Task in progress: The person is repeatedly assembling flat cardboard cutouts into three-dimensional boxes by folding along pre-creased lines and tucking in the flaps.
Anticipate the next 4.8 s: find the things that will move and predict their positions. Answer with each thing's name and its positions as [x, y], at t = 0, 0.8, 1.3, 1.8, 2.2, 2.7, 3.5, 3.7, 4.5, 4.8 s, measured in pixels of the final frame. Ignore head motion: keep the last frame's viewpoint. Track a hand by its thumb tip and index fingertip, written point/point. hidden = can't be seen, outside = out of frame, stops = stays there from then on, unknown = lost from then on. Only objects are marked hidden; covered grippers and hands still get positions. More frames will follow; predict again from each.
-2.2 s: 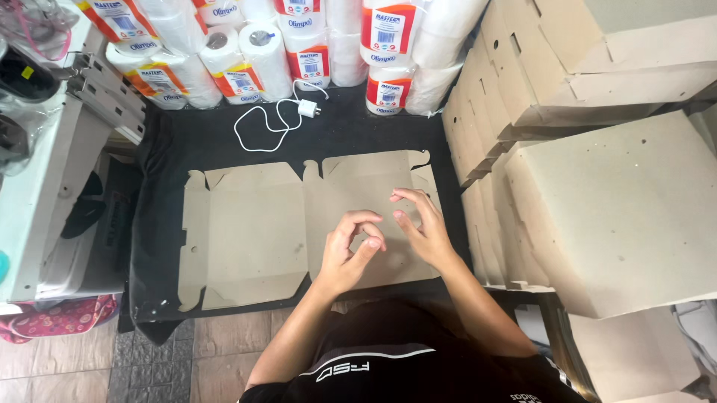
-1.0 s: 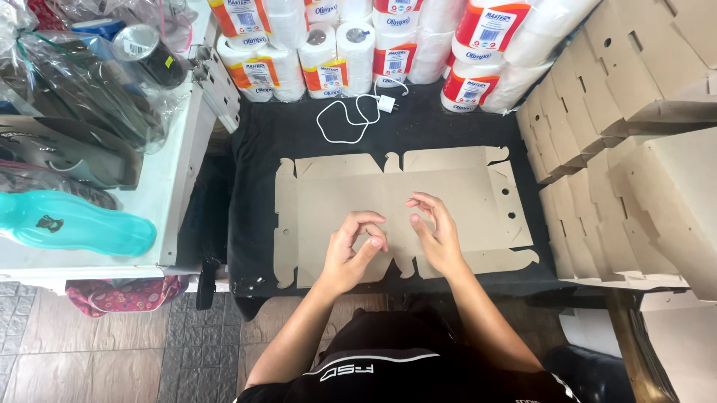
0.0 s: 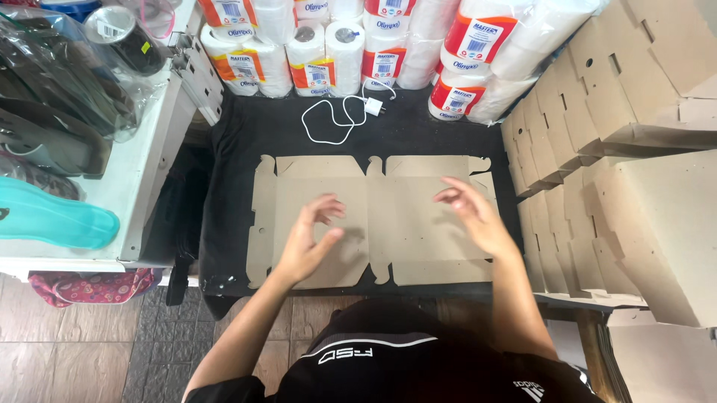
brown cardboard pizza box: [668, 233] [668, 233] [668, 233] [668, 233] [668, 233] [668, 233] [668, 233] [682, 241] [541, 232] [479, 213]
left hand: [341, 228]/[333, 197] [388, 205]/[399, 172] [347, 230]/[362, 252] [354, 248]/[360, 272] [383, 252]/[386, 276] [461, 248]/[463, 263] [606, 177]/[613, 154] [617, 192]/[626, 178] [460, 228]/[447, 227] [407, 228]/[396, 230]
right hand: [455, 201]/[444, 179] [433, 192]/[424, 167] [415, 222]/[405, 236] [416, 244]/[406, 255] [457, 264]/[444, 272] [586, 303]/[584, 296] outside [714, 377]/outside [600, 363]/[615, 324] [543, 311]/[551, 277]

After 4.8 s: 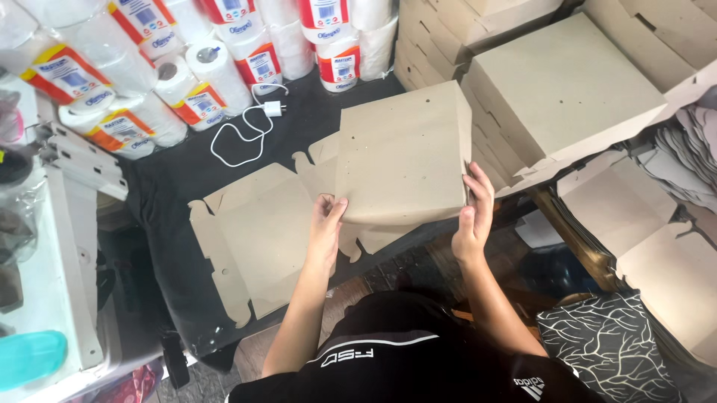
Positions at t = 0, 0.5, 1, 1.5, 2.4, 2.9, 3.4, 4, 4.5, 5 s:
brown cardboard pizza box: [403, 157] [345, 184] [316, 184] [315, 195] [311, 187] [317, 185] [308, 188] [324, 184] [327, 182] [338, 185]
left hand: [343, 201]/[336, 208] [316, 225]/[296, 226] [301, 225]/[273, 210] [325, 235]/[274, 214] [230, 250]/[206, 245] [297, 232]/[293, 229] [410, 229]/[398, 206] [394, 222]/[392, 201] [393, 214]/[398, 200] [404, 220]/[410, 203]
right hand: [468, 208]/[464, 178] [390, 193]/[397, 171] [354, 217]/[356, 185] [365, 223]/[359, 192] [405, 172]/[389, 167] [420, 174]/[400, 170] [407, 192]/[388, 182] [417, 212]/[397, 182] [396, 213]/[402, 180] [427, 199]/[418, 185]

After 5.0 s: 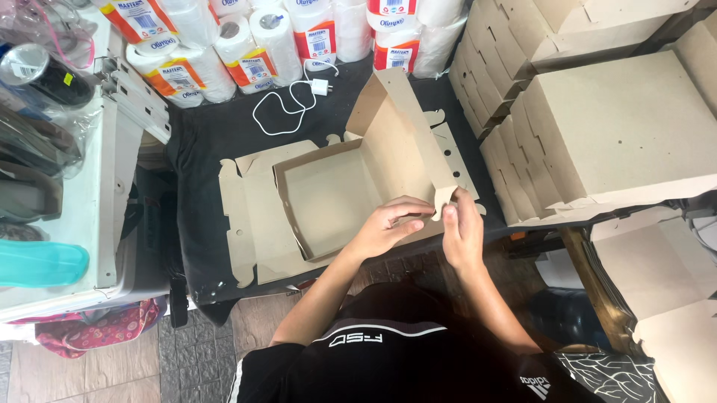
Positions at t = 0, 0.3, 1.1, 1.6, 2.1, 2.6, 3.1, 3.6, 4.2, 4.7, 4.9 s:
brown cardboard pizza box: [367, 174] [372, 172] [378, 170] [385, 169] [393, 165] [392, 169] [374, 173] [364, 176] [354, 172] [334, 172] [327, 176]
left hand: [424, 222]/[434, 207] [427, 216]/[443, 203] [376, 89]/[376, 79] [386, 90]/[386, 88] [400, 82]/[398, 72] [391, 85]/[392, 78] [384, 93]/[382, 90] [382, 103]/[380, 100] [385, 152]/[380, 140] [356, 221]/[351, 218] [340, 238]/[339, 233]
right hand: [453, 207]/[447, 191] [429, 211]/[459, 175] [448, 206]/[454, 180] [448, 203]/[456, 175] [451, 199]/[458, 182] [453, 199]/[453, 185] [434, 207]/[435, 187] [420, 218]/[420, 207] [418, 211]/[423, 194] [369, 243]/[382, 211] [358, 246]/[366, 219]

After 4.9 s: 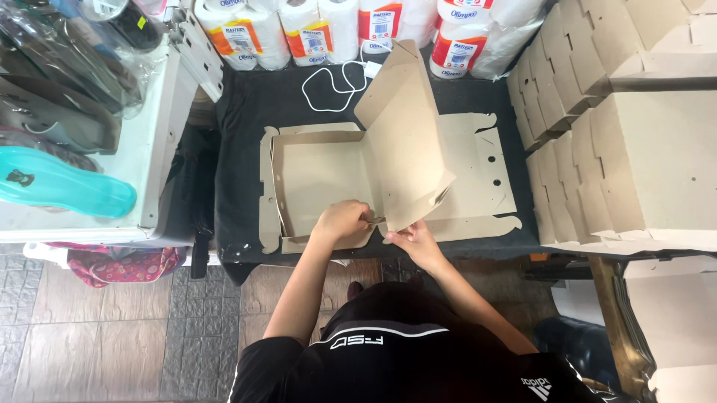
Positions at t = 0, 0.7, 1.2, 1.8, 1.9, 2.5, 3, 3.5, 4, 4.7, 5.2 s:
brown cardboard pizza box: [365, 162] [342, 166] [342, 163] [377, 164] [381, 160] [381, 172] [381, 173] [383, 171] [381, 172] stops
left hand: [366, 225]/[366, 220] [354, 211]/[357, 211] [359, 208]/[360, 206] [338, 139]/[340, 127] [337, 140]/[340, 133] [340, 139]/[342, 141] [341, 139]/[344, 138] [338, 141]/[344, 134] [339, 144]/[342, 139] [368, 140]/[369, 134] [411, 179]/[410, 173]
right hand: [384, 237]/[396, 212] [386, 223]/[386, 206] [391, 222]/[397, 207] [407, 228]/[410, 215] [407, 227]/[409, 214] [417, 226]/[412, 221] [416, 225]/[409, 226] [420, 222]/[410, 234] [424, 220]/[418, 228] [421, 229]/[414, 236] [416, 238]/[408, 245]

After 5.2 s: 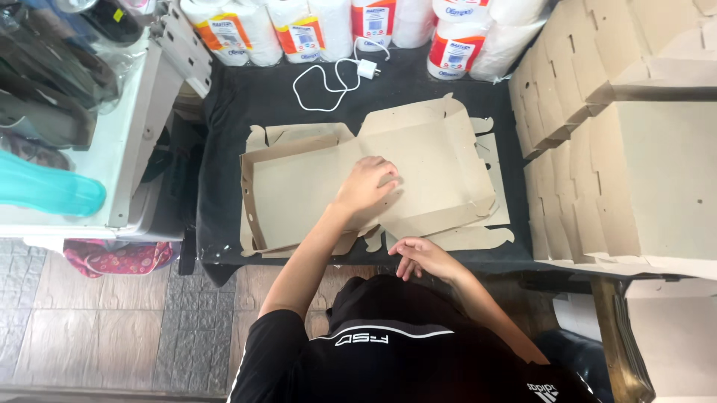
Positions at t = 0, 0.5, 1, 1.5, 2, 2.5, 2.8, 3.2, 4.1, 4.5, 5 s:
brown cardboard pizza box: [365, 181] [364, 182] [365, 184] [355, 184] [364, 182] [340, 183] [336, 185] [342, 184] [349, 184] [352, 181] [367, 186]
left hand: [396, 184]/[395, 178] [292, 233]/[285, 229] [272, 246]/[274, 246] [250, 242]/[253, 244] [264, 231]/[270, 230] [252, 240]/[259, 229] [240, 212]/[238, 199] [241, 183]/[240, 179] [246, 178]/[248, 172] [250, 167]/[239, 143] [248, 152]/[254, 132]
right hand: [398, 247]/[390, 253] [366, 242]/[358, 245] [323, 236]/[316, 239] [277, 235]/[270, 236] [262, 245]/[258, 245] [248, 256]/[252, 248] [249, 259]/[251, 249] [248, 261]/[251, 252] [250, 265]/[253, 256] [273, 269]/[277, 248] [277, 264]/[275, 247]

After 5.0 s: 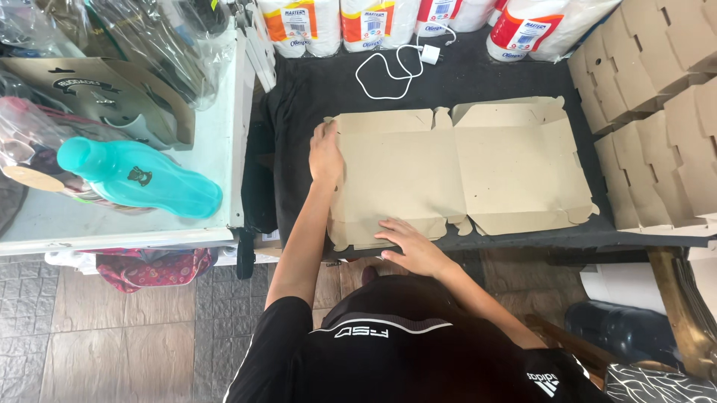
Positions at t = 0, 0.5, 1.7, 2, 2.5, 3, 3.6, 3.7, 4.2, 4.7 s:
brown cardboard pizza box: [701, 146] [701, 146] [701, 146] [701, 146] [701, 146] [701, 146] [701, 146] [701, 146] outside outside
left hand: [330, 145]/[335, 124] [344, 163]/[325, 142] [368, 236]/[368, 210] [368, 236]/[369, 214] [418, 241]/[426, 225] [485, 262]/[493, 251] [552, 254]/[557, 247] [560, 251]/[565, 244] [602, 244]/[605, 236] [624, 227]/[628, 213]
right hand: [383, 254]/[375, 237] [386, 244]/[378, 237] [458, 219]/[463, 195] [459, 219]/[464, 197] [499, 228]/[516, 206] [598, 242]/[638, 228] [714, 225]/outside outside outside outside

